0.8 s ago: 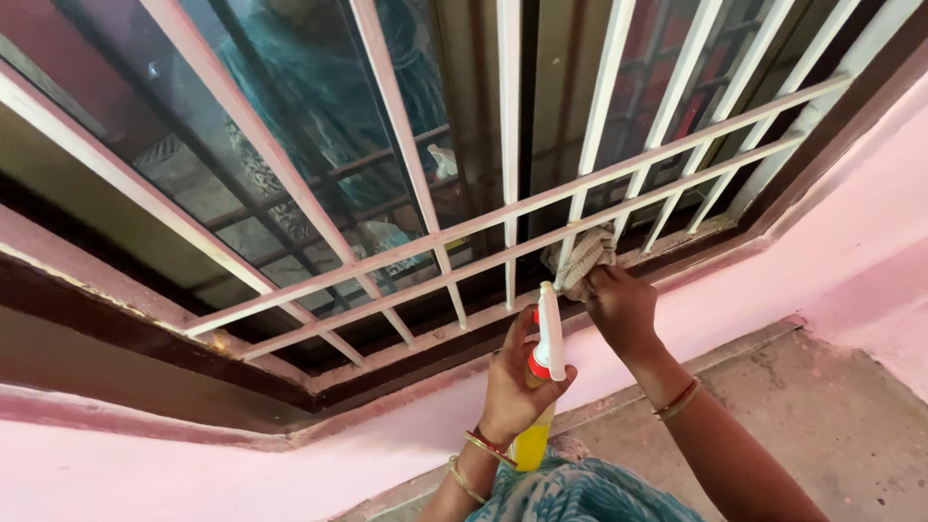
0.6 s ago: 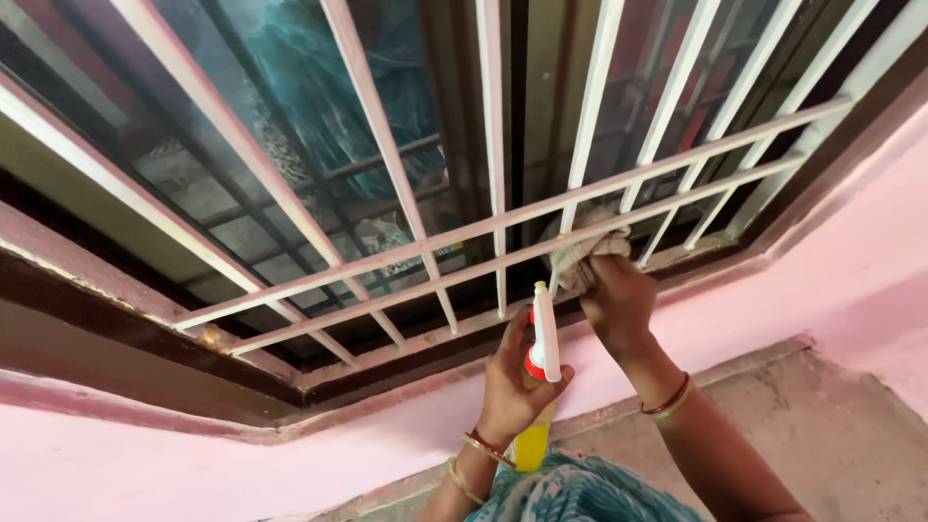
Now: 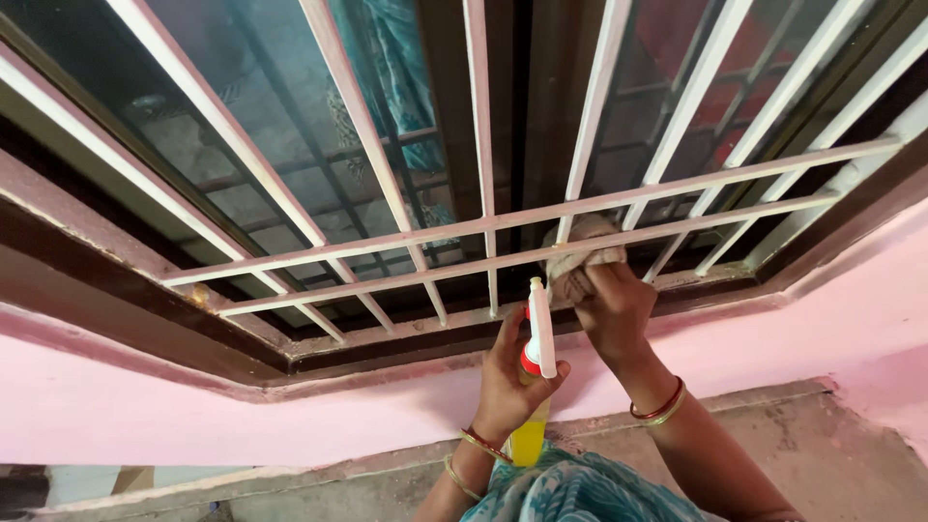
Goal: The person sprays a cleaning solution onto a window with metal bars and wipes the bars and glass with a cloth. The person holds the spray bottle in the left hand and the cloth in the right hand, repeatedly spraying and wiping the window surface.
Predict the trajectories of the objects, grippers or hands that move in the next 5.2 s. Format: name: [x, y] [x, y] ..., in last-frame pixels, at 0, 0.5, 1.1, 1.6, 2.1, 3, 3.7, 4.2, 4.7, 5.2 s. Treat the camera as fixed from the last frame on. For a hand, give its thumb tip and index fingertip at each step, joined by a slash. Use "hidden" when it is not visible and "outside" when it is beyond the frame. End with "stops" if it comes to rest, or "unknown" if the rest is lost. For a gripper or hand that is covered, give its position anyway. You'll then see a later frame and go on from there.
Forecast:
spray bottle with yellow liquid: [536, 368] [532, 366] [533, 365] [555, 363] [570, 364] [590, 360] [578, 357] [591, 359] [605, 363] [602, 365]
beige cleaning cloth: [583, 254] [582, 271] [611, 291] [638, 277] [626, 259] [634, 239] [624, 264] [739, 264] [691, 253] [686, 261]
left hand: [566, 372]/[528, 307] [561, 363]/[520, 300] [564, 368]/[522, 302] [587, 365]/[548, 298] [602, 371]/[560, 303] [621, 362]/[573, 297] [612, 359]/[570, 293] [623, 366]/[583, 295] [639, 368]/[603, 295] [638, 372]/[606, 299]
right hand: [576, 290]/[583, 276] [580, 290]/[579, 281] [600, 299]/[605, 290] [618, 309]/[620, 292] [625, 285]/[624, 273] [626, 281]/[636, 267] [621, 294]/[629, 294] [712, 272]/[731, 288] [680, 259]/[687, 260] [669, 269]/[685, 266]

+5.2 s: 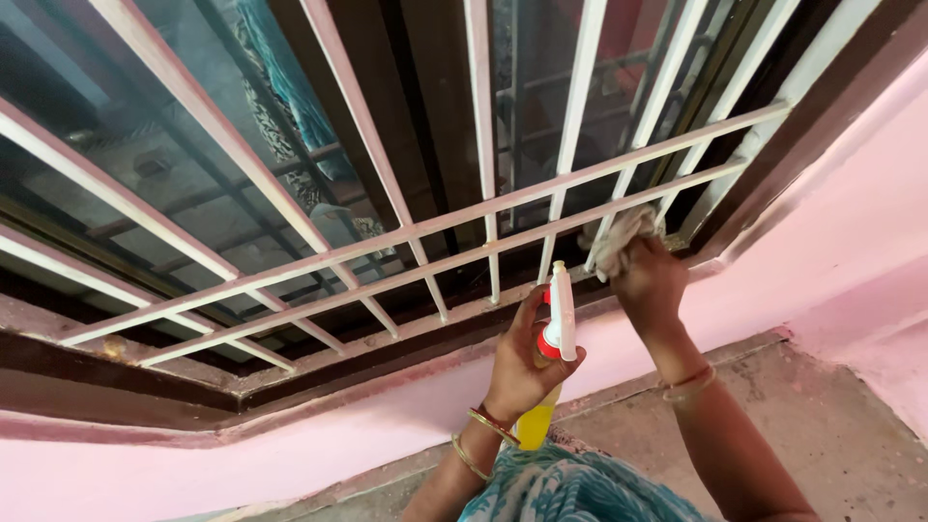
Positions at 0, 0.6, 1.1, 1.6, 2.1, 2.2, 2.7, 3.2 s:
spray bottle with yellow liquid: [551, 352] [590, 335] [595, 329] [577, 329] [574, 332] [576, 329] [578, 327] [589, 318]
beige cleaning cloth: [622, 238] [621, 224] [619, 234] [614, 239] [614, 242] [614, 236] [616, 242] [697, 217]
left hand: [584, 354]/[548, 286] [625, 332]/[577, 271] [629, 324]/[574, 268] [610, 326]/[557, 270] [607, 327]/[556, 269] [608, 327]/[558, 269] [609, 327]/[560, 269] [621, 317]/[576, 256]
right hand: [608, 248]/[622, 242] [609, 240]/[621, 231] [610, 253]/[617, 244] [617, 265]/[616, 256] [606, 258]/[612, 250] [604, 248]/[613, 241] [617, 270]/[619, 255] [684, 223]/[695, 206]

